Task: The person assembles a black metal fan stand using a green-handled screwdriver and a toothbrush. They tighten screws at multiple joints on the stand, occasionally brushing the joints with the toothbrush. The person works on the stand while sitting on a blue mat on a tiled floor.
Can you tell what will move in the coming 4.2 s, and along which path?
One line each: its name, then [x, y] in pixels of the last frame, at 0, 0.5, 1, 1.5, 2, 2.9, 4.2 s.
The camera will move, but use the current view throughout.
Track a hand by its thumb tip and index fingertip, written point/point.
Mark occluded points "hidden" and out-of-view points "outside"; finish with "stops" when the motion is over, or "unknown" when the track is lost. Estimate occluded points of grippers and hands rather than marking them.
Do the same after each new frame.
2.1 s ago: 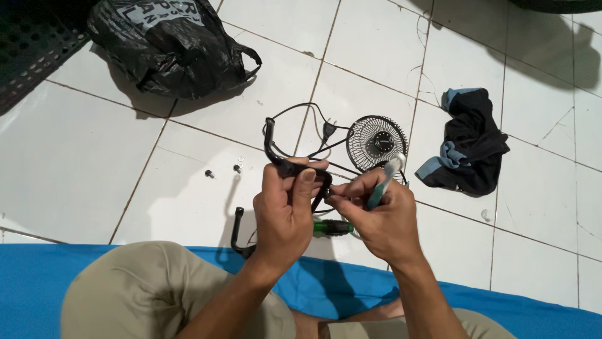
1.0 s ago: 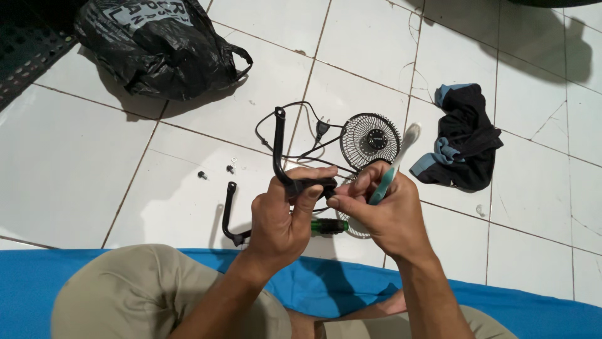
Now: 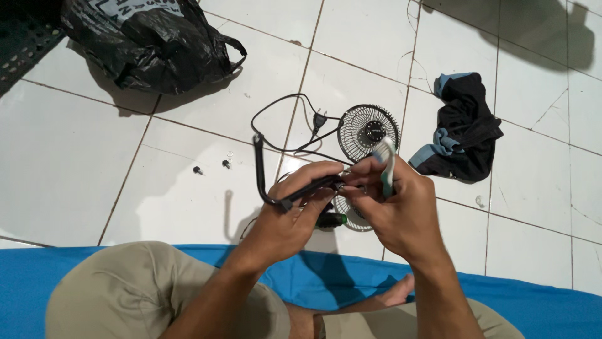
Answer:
black metal fan stand: [329, 182] [330, 191] [324, 183] [309, 174] [302, 173] [310, 180] [317, 182]
teal and white toothbrush: [388, 168] [397, 162] [353, 162] [308, 207] [280, 238] stops
green-handled screwdriver: [328, 219] [328, 219] [328, 219] [328, 219] [311, 230] [419, 155] [381, 176]
left hand: [331, 190]/[339, 170] [336, 199]/[339, 167] [319, 187]/[321, 155] [300, 177]/[300, 147] [290, 174]/[298, 147] [298, 180]/[306, 154] [315, 188]/[319, 159]
right hand: [349, 189]/[354, 173] [344, 196]/[375, 175] [352, 175]/[354, 168] [321, 204]/[324, 196] [320, 222]/[321, 218] [440, 147]/[457, 111] [388, 179]/[425, 141]

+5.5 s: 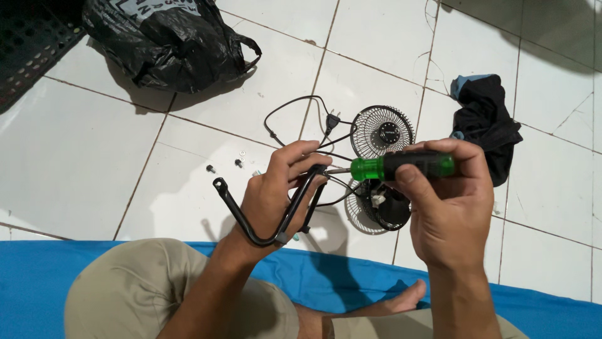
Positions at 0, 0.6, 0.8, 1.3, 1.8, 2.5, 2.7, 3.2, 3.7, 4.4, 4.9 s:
black metal fan stand: [317, 172] [307, 168] [306, 168] [306, 166] [303, 166] [305, 164] [305, 164] [302, 165] [307, 162] [300, 163] [301, 165]
green-handled screwdriver: [392, 168] [361, 185] [363, 188] [361, 186] [352, 188] [353, 185] [351, 186] [352, 186] [354, 183] [348, 186] [346, 187]
left hand: [321, 176]/[307, 142] [312, 171]/[301, 140] [311, 172]/[301, 140] [310, 170]/[300, 140] [308, 170]/[301, 137] [308, 169]/[307, 138] [308, 168]/[307, 137] [310, 170]/[316, 145] [304, 166]/[316, 137] stops
right hand: [407, 168]/[432, 147] [386, 189]/[384, 171] [360, 213]/[379, 178] [363, 199]/[369, 173] [366, 194]/[362, 180] [359, 199]/[364, 181] [361, 199]/[365, 182] [353, 203]/[364, 184] [356, 197]/[362, 177] [355, 197]/[346, 181] [355, 196]/[353, 173]

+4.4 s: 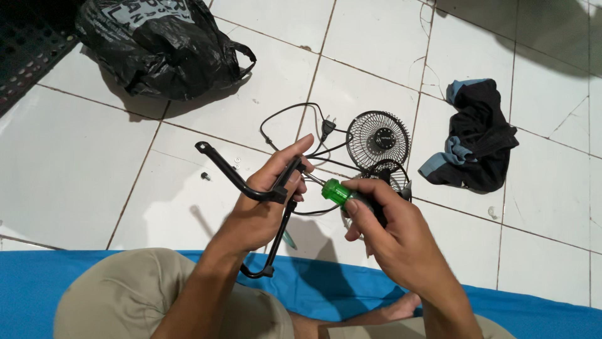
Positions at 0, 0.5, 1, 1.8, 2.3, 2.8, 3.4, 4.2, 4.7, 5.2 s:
green-handled screwdriver: [342, 194] [340, 196] [341, 192] [348, 205] [351, 203] [345, 199] [343, 203] stops
left hand: [300, 175]/[310, 141] [302, 176]/[314, 143] [302, 175]/[316, 143] [308, 181]/[320, 147] [309, 181]/[321, 147] [307, 179]/[320, 146] [299, 177]/[309, 137] [303, 189]/[309, 140] [279, 185]/[309, 143] [290, 185]/[321, 148]
right hand: [350, 204]/[341, 188] [349, 205]/[348, 181] [354, 210]/[345, 196] [343, 224]/[363, 202] [347, 223]/[365, 200] [345, 211]/[349, 189] [336, 224]/[352, 193] [333, 221]/[345, 189] [334, 221]/[344, 186] [353, 216]/[347, 201]

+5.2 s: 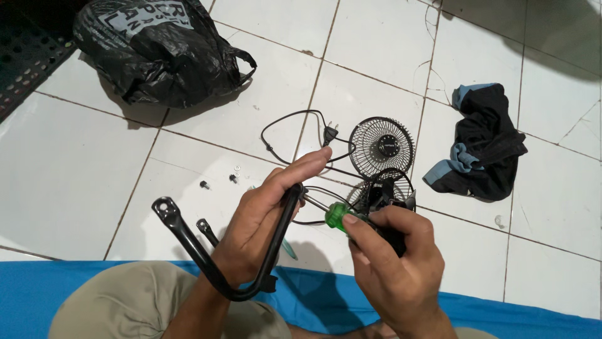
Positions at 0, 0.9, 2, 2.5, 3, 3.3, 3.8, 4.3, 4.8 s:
black metal fan stand: [293, 196] [301, 202] [306, 206] [307, 207] [311, 206] [312, 205] [306, 205] [298, 198] [296, 198]
green-handled screwdriver: [340, 217] [347, 218] [354, 225] [355, 229] [354, 234] [361, 232] [355, 228] [350, 223] [342, 225]
left hand: [288, 200]/[321, 163] [289, 209]/[322, 160] [301, 209]/[330, 166] [314, 216]/[331, 165] [306, 207]/[329, 163] [313, 206]/[326, 157] [305, 206]/[324, 166] [308, 206]/[318, 156] [304, 227]/[314, 185]
right hand: [354, 231]/[348, 217] [347, 235]/[353, 197] [356, 240]/[361, 229] [354, 246]/[363, 214] [361, 244]/[357, 222] [357, 251]/[371, 223] [368, 240]/[361, 219] [347, 243]/[361, 215] [349, 235]/[342, 216]

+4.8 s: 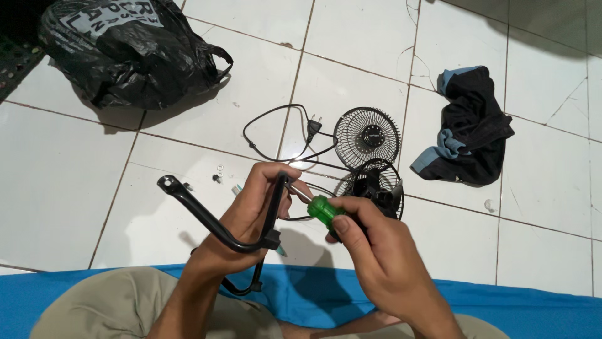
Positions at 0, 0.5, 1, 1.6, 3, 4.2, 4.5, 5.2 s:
black metal fan stand: [279, 188] [285, 191] [283, 186] [285, 182] [287, 203] [284, 202] [279, 200] [293, 203]
green-handled screwdriver: [328, 213] [335, 209] [333, 217] [337, 211] [339, 220] [341, 231] [327, 218] [338, 217]
left hand: [290, 218]/[296, 174] [287, 188]/[302, 179] [287, 189]/[300, 170] [291, 183]/[315, 168] [296, 201]/[304, 185] [288, 203]/[299, 189] [290, 202]/[298, 187] [304, 225]/[302, 192]
right hand: [335, 222]/[329, 204] [336, 229]/[343, 197] [354, 213]/[335, 212] [343, 225]/[338, 195] [337, 245]/[348, 208] [329, 268]/[339, 217] [331, 244]/[338, 210] [341, 245]/[346, 211]

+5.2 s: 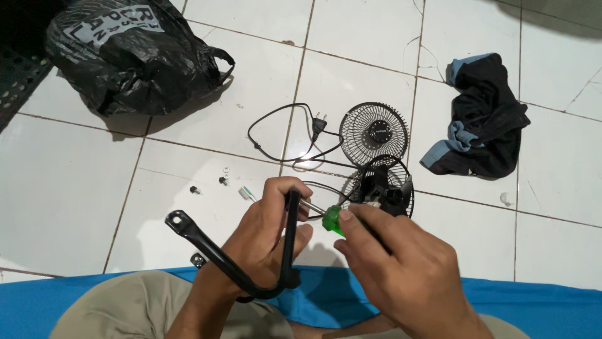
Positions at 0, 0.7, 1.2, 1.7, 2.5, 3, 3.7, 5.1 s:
black metal fan stand: [292, 205] [274, 204] [271, 203] [282, 210] [274, 206] [273, 203] [279, 183] [284, 183]
green-handled screwdriver: [336, 219] [335, 237] [327, 230] [343, 239] [335, 242] [324, 234] [357, 211] [359, 195]
left hand: [303, 228]/[300, 195] [286, 207]/[292, 192] [279, 202]/[294, 187] [277, 205]/[294, 174] [285, 200]/[295, 187] [286, 221]/[291, 189] [272, 185]/[304, 164] [273, 180]/[306, 158]
right hand: [341, 247]/[344, 214] [360, 230]/[338, 221] [332, 254]/[341, 215] [341, 266]/[354, 226] [354, 252]/[340, 227] [329, 257]/[337, 220] [378, 234]/[377, 192] [345, 218]/[347, 191]

